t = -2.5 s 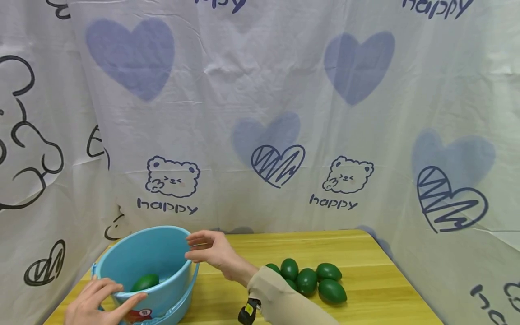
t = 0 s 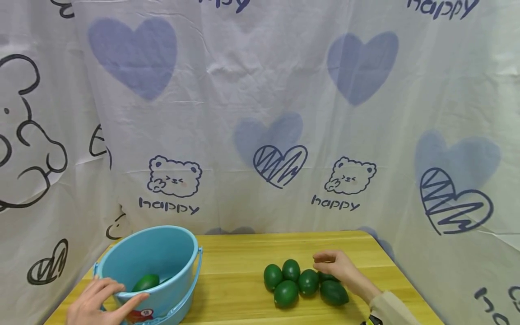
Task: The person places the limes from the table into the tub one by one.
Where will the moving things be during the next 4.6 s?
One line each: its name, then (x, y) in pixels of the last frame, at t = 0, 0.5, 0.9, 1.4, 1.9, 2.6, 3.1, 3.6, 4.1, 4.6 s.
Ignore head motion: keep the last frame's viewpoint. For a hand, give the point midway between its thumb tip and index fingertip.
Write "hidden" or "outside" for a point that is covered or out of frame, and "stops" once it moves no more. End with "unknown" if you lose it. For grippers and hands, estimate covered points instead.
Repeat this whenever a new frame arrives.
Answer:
green lime: (334, 292) (334, 292) (334, 292) (332, 292) (334, 293) (343, 284) (329, 274) (303, 266) (278, 263) (255, 261)
right hand: (308, 257) (325, 266) (330, 275) (330, 282) (328, 285) (334, 278) (317, 273) (290, 266) (266, 262) (244, 261)

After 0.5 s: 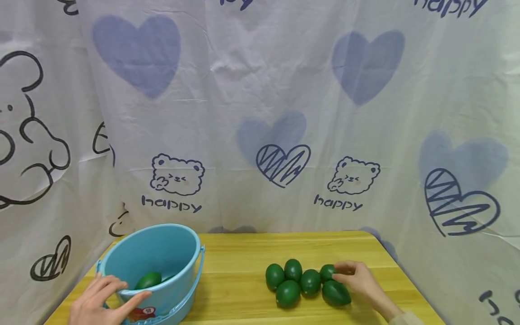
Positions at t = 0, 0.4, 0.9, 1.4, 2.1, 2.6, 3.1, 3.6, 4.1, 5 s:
green lime: (336, 292) (336, 292) (335, 293) (337, 293) (345, 284) (331, 274) (305, 266) (280, 262) (258, 260) (224, 248)
right hand: (327, 266) (333, 275) (332, 282) (330, 286) (336, 278) (319, 273) (293, 265) (268, 262) (247, 261) (215, 251)

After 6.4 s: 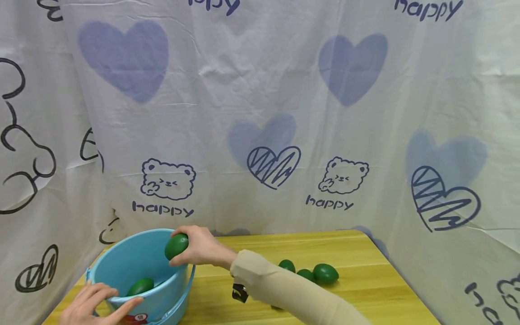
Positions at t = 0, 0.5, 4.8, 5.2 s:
green lime: (176, 246) (170, 244) (161, 281) (161, 281)
right hand: (174, 247) (169, 245) (297, 251) (312, 255)

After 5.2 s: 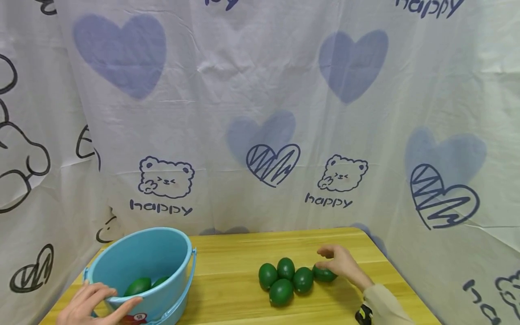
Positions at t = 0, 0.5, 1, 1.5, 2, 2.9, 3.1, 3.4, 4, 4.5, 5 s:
green lime: (324, 273) (324, 273) (323, 270) (324, 267) (326, 257) (298, 252) (288, 250) (272, 253) (241, 264) (218, 262) (208, 244)
right hand: (311, 253) (316, 259) (315, 264) (314, 262) (315, 252) (288, 248) (278, 247) (263, 250) (233, 263) (211, 261) (201, 245)

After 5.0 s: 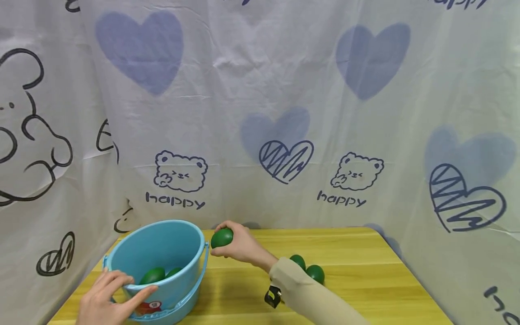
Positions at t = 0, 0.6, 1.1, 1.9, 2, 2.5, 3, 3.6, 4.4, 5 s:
green lime: (222, 238) (204, 231) (194, 231) (190, 231) (186, 263) stops
right hand: (214, 239) (198, 232) (192, 231) (186, 230) (186, 231) (186, 233) (198, 232) (215, 243) (247, 248) (279, 245)

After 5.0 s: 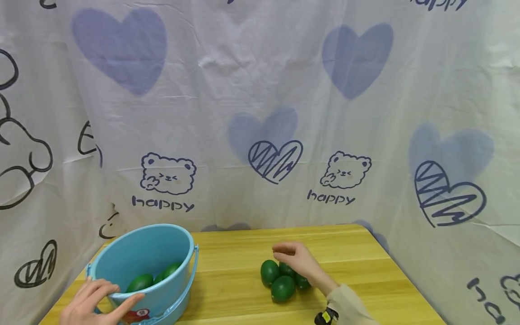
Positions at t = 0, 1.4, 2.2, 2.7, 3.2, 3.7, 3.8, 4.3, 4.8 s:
green lime: (303, 281) (303, 281) (309, 278) (313, 266) (311, 253) (302, 247) (301, 244) (289, 241) (276, 238)
right hand: (270, 245) (298, 264) (302, 271) (303, 265) (299, 249) (291, 242) (289, 241) (279, 237) (265, 234)

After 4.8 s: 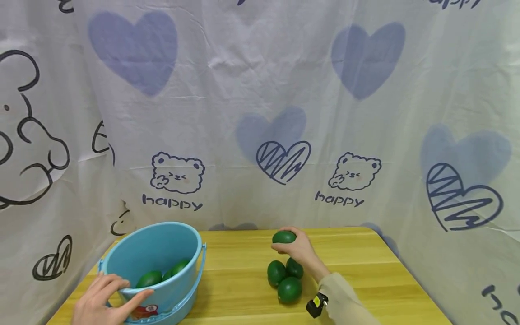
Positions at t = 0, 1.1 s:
green lime: (284, 238) (246, 236)
right hand: (272, 234) (237, 234)

